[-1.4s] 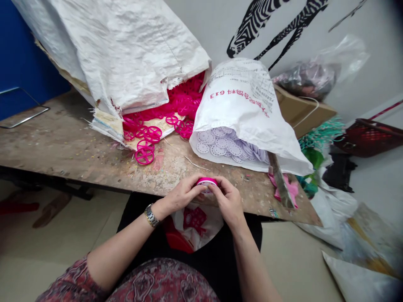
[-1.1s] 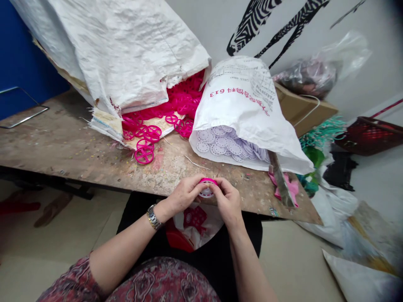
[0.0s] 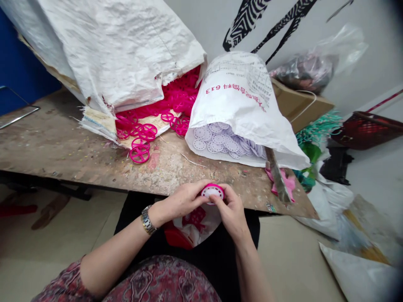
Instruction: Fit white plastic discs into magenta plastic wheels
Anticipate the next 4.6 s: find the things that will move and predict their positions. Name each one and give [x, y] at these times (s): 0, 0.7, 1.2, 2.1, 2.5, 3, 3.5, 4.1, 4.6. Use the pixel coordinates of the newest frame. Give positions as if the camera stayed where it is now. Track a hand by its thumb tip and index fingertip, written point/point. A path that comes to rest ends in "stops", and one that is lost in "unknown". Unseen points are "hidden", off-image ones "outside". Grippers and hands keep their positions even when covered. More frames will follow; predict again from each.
magenta plastic wheel: [139, 155] [139, 155] [139, 155] [143, 155] [180, 172] [191, 185] [197, 182] [199, 187] [199, 188]
white perforated plastic disc: hidden hidden hidden [212, 183] [201, 179] [196, 183] [197, 187] [200, 191] [198, 194]
left hand: [210, 198]/[217, 185] [193, 180]/[197, 174] [193, 181]/[197, 174] [148, 159]/[143, 146] [175, 167]/[183, 167] [187, 178]/[194, 180] [195, 184]/[201, 185] [199, 184]/[199, 191] [200, 187]/[199, 194]
right hand: [212, 193]/[212, 191] [235, 169]/[235, 161] [234, 150]/[231, 145] [215, 184]/[215, 184] [204, 179]/[204, 178] [197, 184]/[197, 175] [196, 189]/[198, 183] [198, 191]/[199, 190] [204, 188]/[200, 192]

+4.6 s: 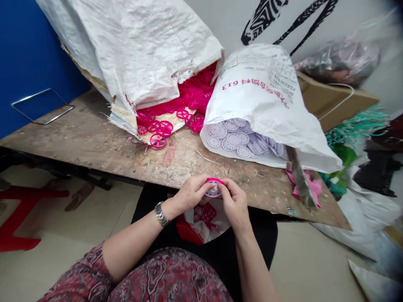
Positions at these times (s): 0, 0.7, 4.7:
left hand: [215, 183]/[214, 189] [216, 189]/[218, 183] [210, 183]/[213, 180]
right hand: [219, 184]/[215, 188] [219, 183]/[217, 184] [217, 207]/[216, 204]

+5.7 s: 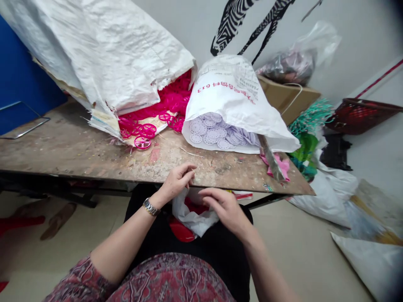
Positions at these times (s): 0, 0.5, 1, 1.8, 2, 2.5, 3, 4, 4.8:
magenta plastic wheel: [142, 143] [142, 143] [155, 145] [176, 150] [185, 161] [195, 170] [195, 170] [200, 180] [202, 182]
white perforated plastic disc: hidden hidden hidden [218, 154] [221, 156] [206, 168] [205, 172] [200, 185] [202, 186]
left hand: [195, 172]/[197, 170] [194, 173]/[198, 170] [159, 136]/[156, 127] [180, 155]/[178, 140] [190, 169]/[188, 151] [198, 180]/[199, 157] [197, 173]/[199, 168] [200, 180]/[201, 183] [202, 190]/[205, 175]
right hand: [205, 196]/[198, 193] [222, 144]/[226, 144] [224, 143]/[226, 145] [222, 152]/[223, 152] [222, 155]/[226, 150] [209, 165]/[211, 168] [209, 167]/[211, 169] [202, 179]/[202, 179] [204, 182]/[205, 181]

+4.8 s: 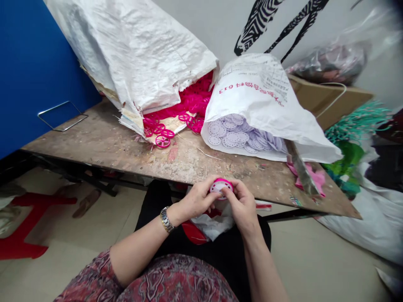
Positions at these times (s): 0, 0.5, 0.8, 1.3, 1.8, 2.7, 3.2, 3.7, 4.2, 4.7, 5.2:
magenta plastic wheel: [221, 186] [220, 202] hidden hidden hidden hidden hidden hidden hidden hidden hidden
white perforated plastic disc: [220, 190] [220, 206] hidden hidden hidden hidden hidden hidden hidden hidden hidden
magenta plastic wheel: [162, 141] [177, 147] [185, 151] [201, 157] [205, 164] [215, 175] [221, 178] [224, 179] [226, 183] hidden hidden
white perforated plastic disc: hidden hidden hidden hidden [231, 147] [220, 176] [220, 184] [223, 184] [225, 187] hidden hidden
magenta plastic wheel: [167, 134] [167, 134] [167, 134] [167, 134] [167, 134] [167, 134] [167, 134] [167, 134] [167, 134] [165, 140] [195, 152]
left hand: [220, 194]/[223, 179] [183, 144]/[180, 136] [174, 135]/[167, 133] [204, 163]/[200, 147] [208, 174]/[205, 151] [219, 179]/[220, 170] [220, 182]/[222, 183] [223, 187]/[225, 177] [223, 192]/[227, 181] [172, 144]/[167, 132] [199, 162]/[198, 142]
right hand: [223, 186]/[223, 185] [225, 202]/[226, 199] [232, 181]/[230, 181] [238, 142]/[233, 136] [236, 148]/[234, 152] [223, 177]/[223, 168] [224, 181]/[222, 180] [228, 178]/[227, 178] [226, 188]/[228, 184] [235, 197]/[234, 191] [225, 173]/[224, 169]

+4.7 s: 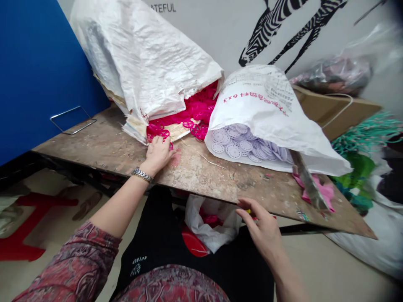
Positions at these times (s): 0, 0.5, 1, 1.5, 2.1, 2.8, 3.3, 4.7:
magenta plastic wheel: [169, 147] [199, 163] [214, 171] [212, 167] [210, 165] [211, 166] [218, 174] [225, 189]
white perforated plastic disc: hidden hidden hidden hidden hidden [227, 163] [219, 178] [224, 194]
left hand: [175, 151]/[171, 138] [202, 170]/[201, 149] [215, 172]/[215, 164] [211, 165]/[212, 165] [209, 165]/[209, 163] [210, 166]/[209, 164] [217, 177]/[218, 173] [223, 185]/[224, 192]
right hand: [238, 208]/[238, 201] [229, 182]/[227, 178] [220, 168]/[219, 167] [223, 170]/[214, 166] [231, 152]/[236, 149] [232, 160]/[236, 164] [225, 176]/[229, 175] [228, 190]/[226, 193]

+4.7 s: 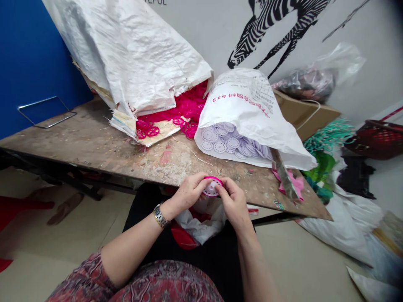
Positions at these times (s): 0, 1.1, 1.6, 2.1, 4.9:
magenta plastic wheel: [213, 183] [218, 197] hidden hidden hidden
white perforated plastic disc: [212, 188] [217, 200] hidden hidden hidden
bunch of magenta plastic wheels: hidden [188, 128] [191, 127] [193, 120] [185, 149]
left hand: [211, 179]/[212, 186] [210, 187]/[213, 177] [189, 140]/[192, 135] [198, 134]/[199, 128] [192, 164]/[193, 159]
right hand: [216, 184]/[213, 187] [220, 201]/[218, 193] [223, 204]/[223, 191] [220, 204]/[221, 188] [217, 200]/[220, 185]

